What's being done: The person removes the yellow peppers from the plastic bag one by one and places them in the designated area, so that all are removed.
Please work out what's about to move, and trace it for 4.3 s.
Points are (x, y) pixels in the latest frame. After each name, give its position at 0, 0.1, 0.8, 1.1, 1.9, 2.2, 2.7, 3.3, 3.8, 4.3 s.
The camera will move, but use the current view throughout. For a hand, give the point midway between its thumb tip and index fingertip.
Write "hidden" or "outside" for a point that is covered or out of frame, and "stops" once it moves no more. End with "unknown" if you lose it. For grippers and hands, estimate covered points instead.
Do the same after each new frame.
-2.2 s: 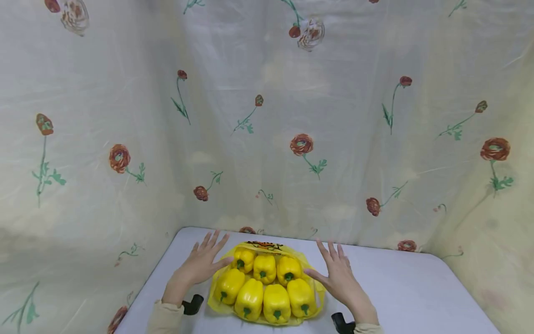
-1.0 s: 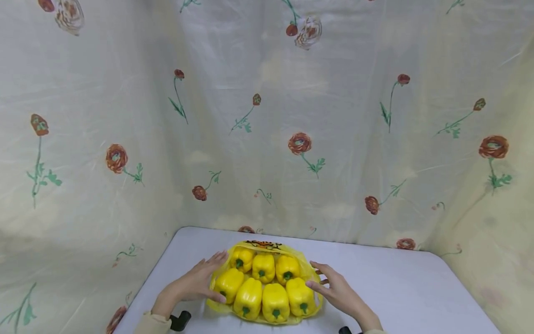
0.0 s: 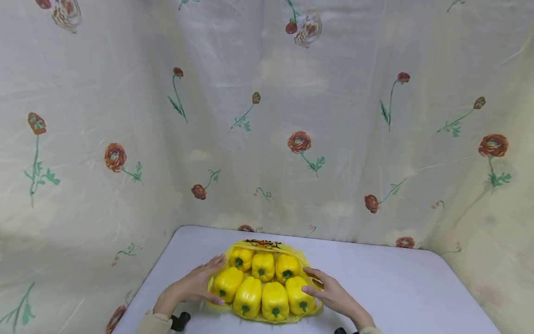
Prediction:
right hand: (305, 269) (303, 269) (301, 275) (302, 279) (299, 282) (300, 283) (300, 282) stops

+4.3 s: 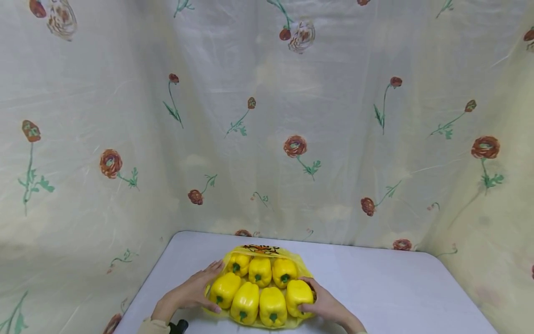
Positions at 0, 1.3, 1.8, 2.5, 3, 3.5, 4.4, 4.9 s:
yellow bell pepper: (300, 299) (311, 289) (325, 281) (339, 275) (335, 275) (331, 277) stops
right hand: (300, 283) (311, 273) (324, 266) (338, 262) (334, 261) stops

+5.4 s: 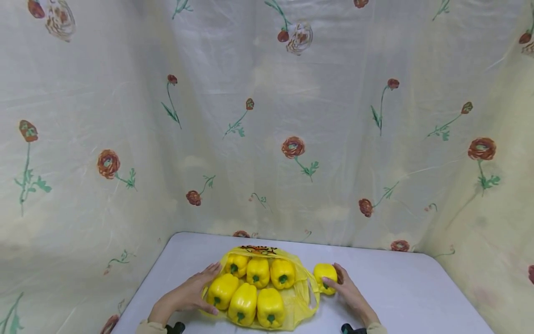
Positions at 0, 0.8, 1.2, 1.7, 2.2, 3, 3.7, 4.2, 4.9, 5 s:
right hand: (330, 263) (333, 259) (331, 254) (326, 248) (317, 251) (299, 258) (284, 272) (281, 276) (276, 283) (277, 285)

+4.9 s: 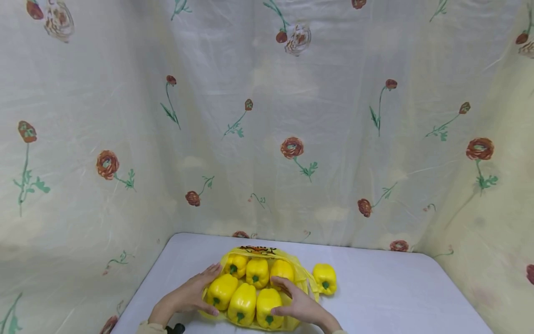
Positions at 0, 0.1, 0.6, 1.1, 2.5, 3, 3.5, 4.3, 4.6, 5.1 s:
yellow bell pepper: (270, 308) (270, 308) (270, 307) (270, 306) (279, 290) (292, 280) (305, 273) (336, 263) (346, 266) (352, 274)
right hand: (276, 284) (276, 285) (275, 290) (275, 292) (285, 275) (297, 268) (308, 261) (337, 253) (347, 256) (353, 264)

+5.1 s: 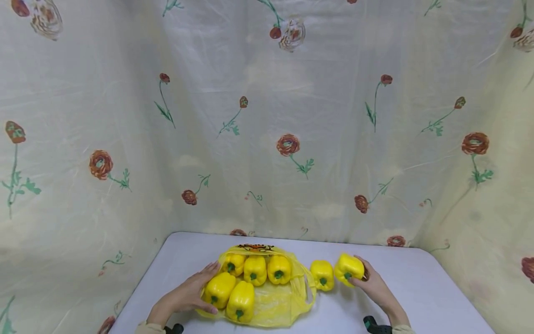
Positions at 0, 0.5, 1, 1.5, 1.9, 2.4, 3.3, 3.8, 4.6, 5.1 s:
yellow bell pepper: (349, 270) (350, 277) (349, 279) stops
right hand: (350, 260) (352, 266) (351, 269) (350, 269) (350, 270) (350, 270) (352, 265) (354, 260) (343, 249) (322, 250)

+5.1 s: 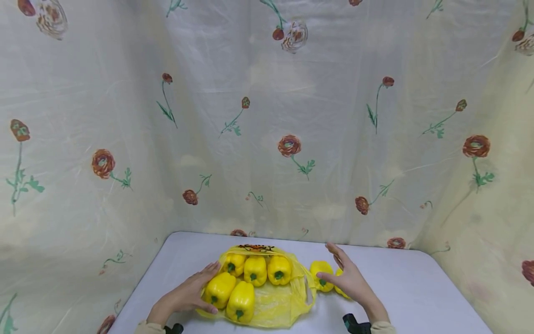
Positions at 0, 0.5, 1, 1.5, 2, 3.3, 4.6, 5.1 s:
right hand: (323, 251) (305, 257) (294, 262) (274, 273) (259, 278) (250, 284) stops

